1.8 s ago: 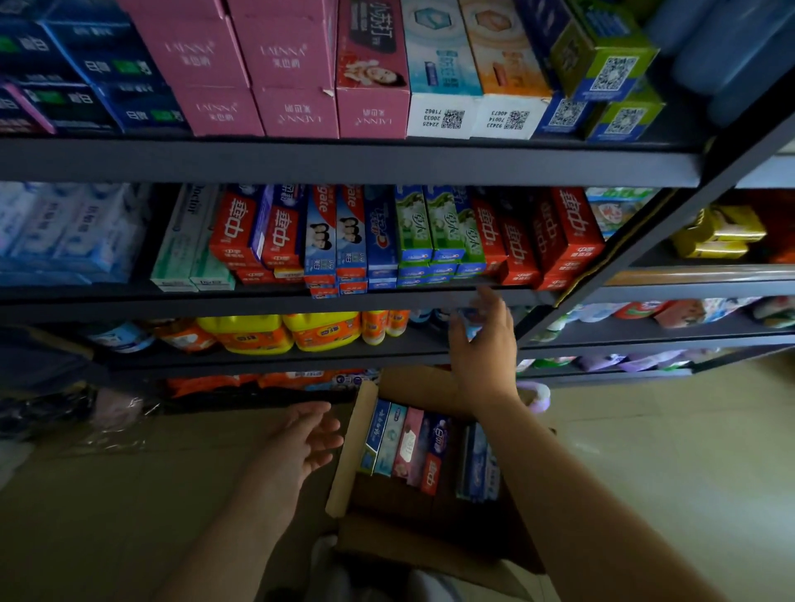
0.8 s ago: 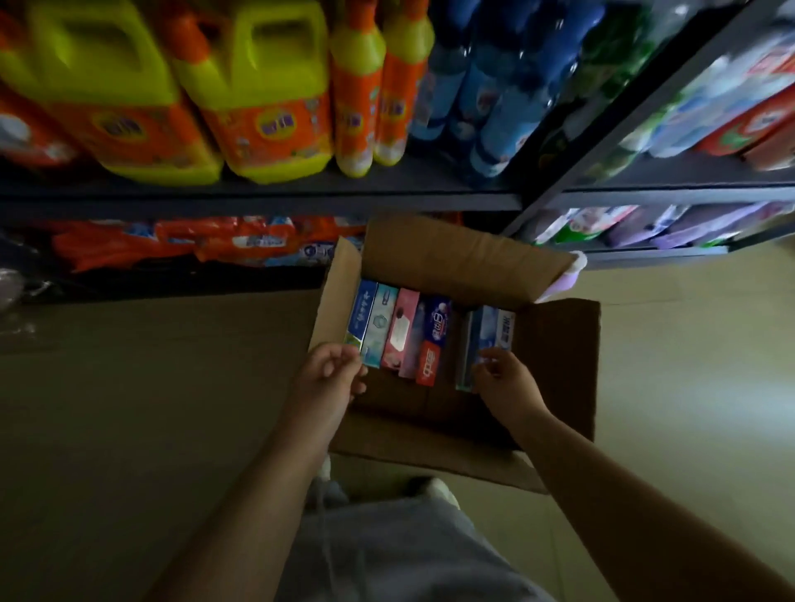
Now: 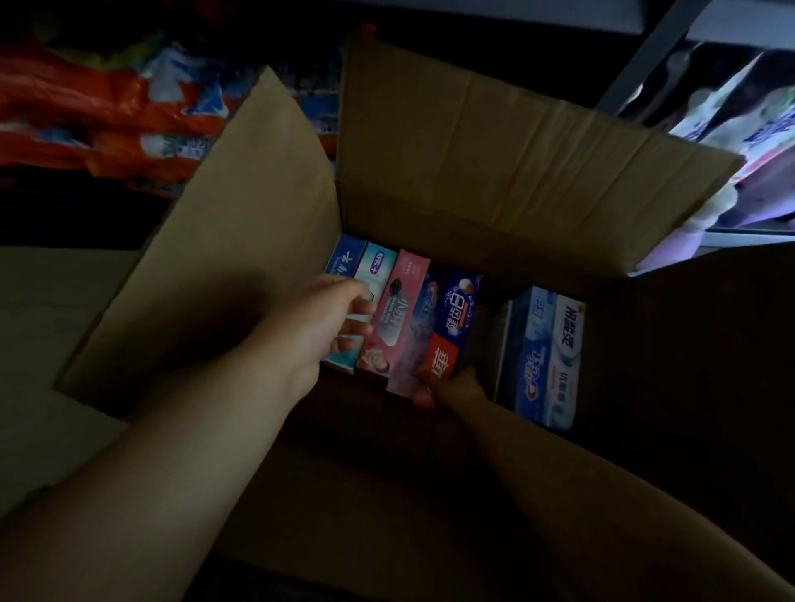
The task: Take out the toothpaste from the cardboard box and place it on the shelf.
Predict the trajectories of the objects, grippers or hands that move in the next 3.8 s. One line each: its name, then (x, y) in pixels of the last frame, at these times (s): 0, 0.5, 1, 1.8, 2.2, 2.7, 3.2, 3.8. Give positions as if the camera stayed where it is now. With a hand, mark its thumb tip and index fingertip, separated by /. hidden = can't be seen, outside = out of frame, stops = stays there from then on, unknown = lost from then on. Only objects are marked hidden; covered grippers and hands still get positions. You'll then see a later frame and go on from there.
red and blue Zhonghua toothpaste box: (447, 339) (463, 338) (384, 343) (359, 349) (357, 327) (346, 361) (341, 367) (333, 354)
red and blue Zhonghua toothpaste box: hidden hidden (453, 346) (448, 343) (441, 329) (382, 334) (373, 345) (361, 328)
left hand: (366, 282)/(372, 286) (366, 295)/(372, 296) (407, 348)/(398, 340) (379, 344)/(359, 329) (371, 311)/(360, 310) (395, 321)/(390, 329) (384, 330)/(373, 333) (365, 316)/(362, 315)
right hand: (418, 369)/(457, 368) (435, 371)/(451, 371) (390, 391)/(387, 372) (431, 367)/(443, 372) (444, 373)/(434, 354) (403, 364)/(396, 333) (417, 385)/(435, 382) (441, 368)/(449, 367)

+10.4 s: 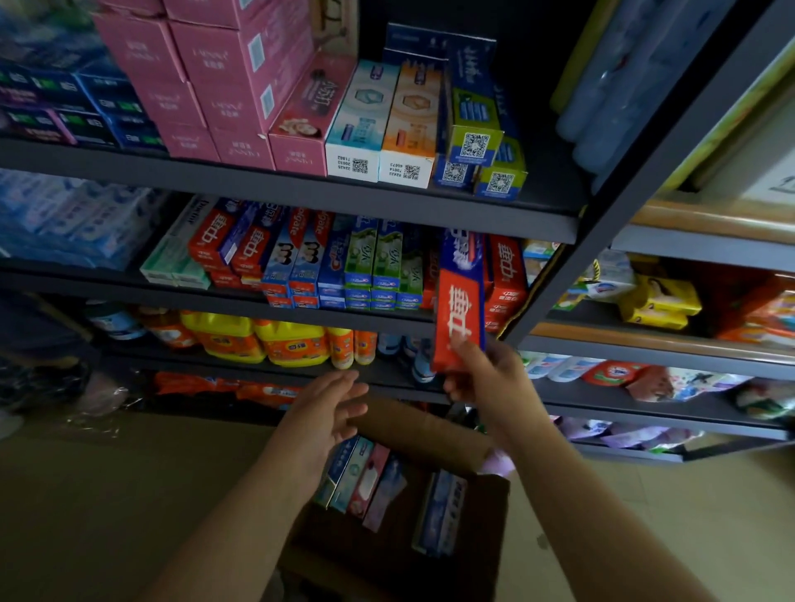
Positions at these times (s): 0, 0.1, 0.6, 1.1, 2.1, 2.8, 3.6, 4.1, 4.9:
red and blue Zhonghua toothpaste box: (461, 298) (469, 282) (482, 265) (481, 256) hidden hidden hidden hidden (480, 256)
blue and pink Crest toothpaste box: (384, 495) (384, 495) (384, 495) (384, 495) (384, 495) (384, 495) (381, 490) (381, 480) (303, 430)
blue and pink Crest toothpaste box: hidden hidden hidden hidden hidden hidden hidden (365, 479) (281, 426)
left hand: (350, 377)/(362, 373) (343, 385)/(354, 380) (322, 411)/(331, 408) (318, 423)/(329, 419) (317, 483)/(322, 483) (354, 467)/(359, 466) (352, 464)/(356, 466) (362, 465)/(361, 467) (285, 446)/(299, 441)
right hand: (450, 336)/(448, 342) (463, 302)/(458, 313) (495, 280)/(493, 282) (481, 266)/(466, 281) (396, 517)/(399, 516) (381, 495)/(385, 502) (370, 500)/(368, 501) (364, 498)/(363, 493) (279, 459)/(294, 447)

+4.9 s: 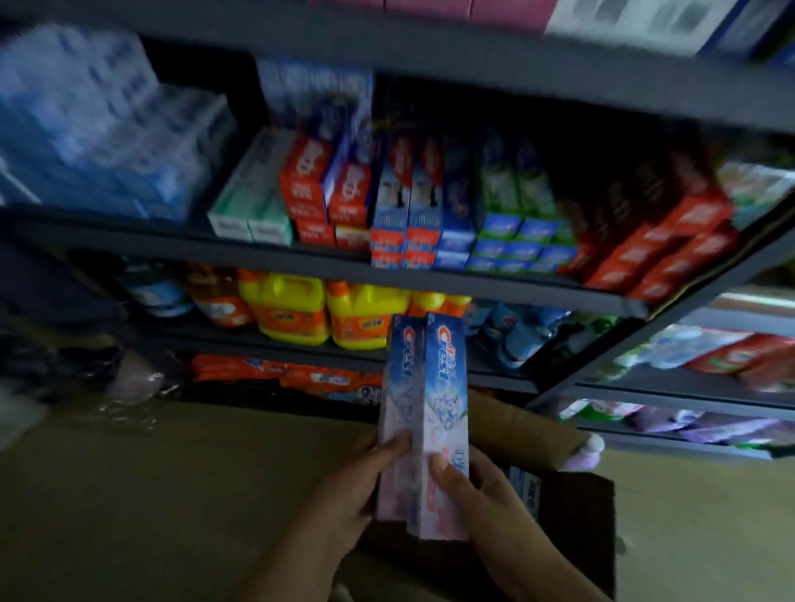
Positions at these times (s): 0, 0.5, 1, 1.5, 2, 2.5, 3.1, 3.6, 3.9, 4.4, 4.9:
blue and pink Crest toothpaste box: (443, 425) (402, 360) (341, 349) (385, 300) (449, 294) (522, 330) (531, 375) (403, 240) (288, 203) (146, 231) hidden
blue and pink Crest toothpaste box: (400, 418) (328, 372) (263, 360) (288, 318) (308, 291) (274, 323) (240, 384) (171, 235) (105, 212) (52, 231) outside
left hand: (416, 445)/(417, 438) (361, 435)/(368, 386) (293, 430)/(301, 377) (324, 416)/(315, 334) (327, 390)/(325, 338) (286, 400)/(294, 361) (251, 451)/(255, 424) (115, 306)/(198, 286) (82, 256)/(130, 255) (24, 270)/(63, 274) unknown
right hand: (425, 463)/(421, 445) (384, 452)/(408, 387) (301, 500)/(358, 389) outside/(390, 350) (434, 498)/(441, 341) (514, 456)/(520, 364) (532, 469)/(527, 398) (382, 342)/(418, 302) (237, 315)/(324, 279) (145, 331)/(198, 270) unknown

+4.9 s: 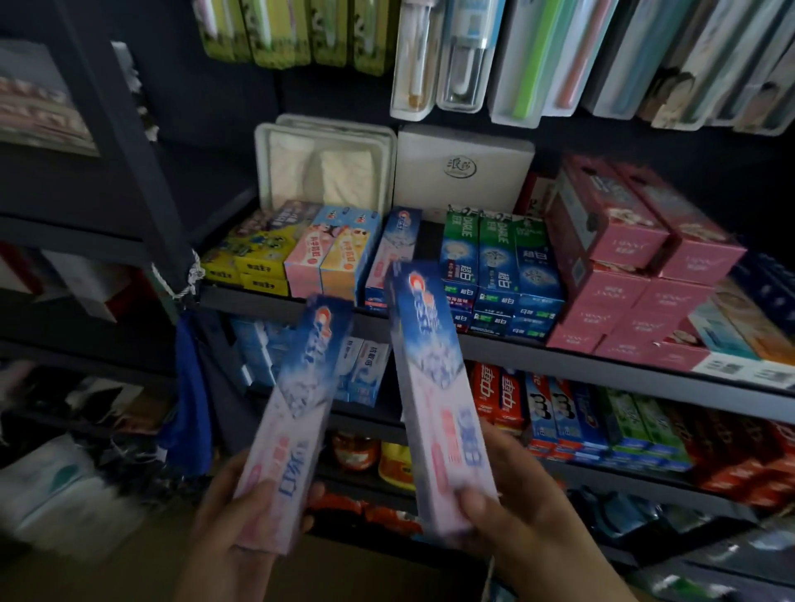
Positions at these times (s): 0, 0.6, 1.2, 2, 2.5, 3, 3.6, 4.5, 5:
blue and pink Crest toothpaste box: (441, 395) (406, 280) (405, 262) (403, 272) (416, 260) (404, 278) (412, 255) stops
blue and pink Crest toothpaste box: (296, 422) (264, 349) (271, 348) (273, 344) (280, 343) (280, 349) (280, 347) (278, 342) (275, 343)
left hand: (291, 541)/(294, 462) (244, 414)/(266, 379) (254, 406)/(269, 375) (274, 396)/(268, 370) (259, 391)/(272, 370) (260, 396)/(274, 371) (271, 393)/(278, 374) (258, 445)/(278, 368) (245, 435)/(279, 380)
right hand: (475, 534)/(461, 409) (395, 322)/(427, 299) (397, 304)/(429, 302) (389, 304)/(412, 312) (400, 317)/(432, 295) (398, 309)/(420, 313) (416, 279)/(420, 300) (417, 298)/(416, 314) unknown

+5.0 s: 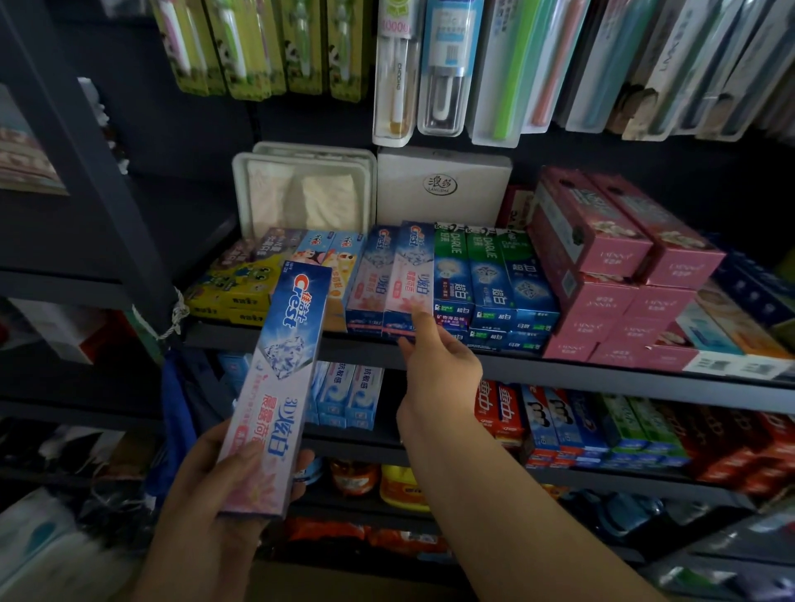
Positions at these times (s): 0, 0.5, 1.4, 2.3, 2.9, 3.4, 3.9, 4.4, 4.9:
blue and pink Crest toothpaste box: (410, 284) (411, 282) (409, 283) (407, 283) (408, 326) stops
blue and pink Crest toothpaste box: (276, 387) (274, 384) (283, 379) (269, 381) (326, 328) (402, 269) (410, 263) (415, 260) (420, 274)
left hand: (255, 496)/(280, 423) (276, 464)/(276, 413) (266, 438)/(277, 411) (265, 488)/(263, 409) (313, 385)/(321, 356) (395, 318)/(383, 285) (385, 313)/(398, 273) (396, 318)/(405, 272) (442, 503)/(449, 485)

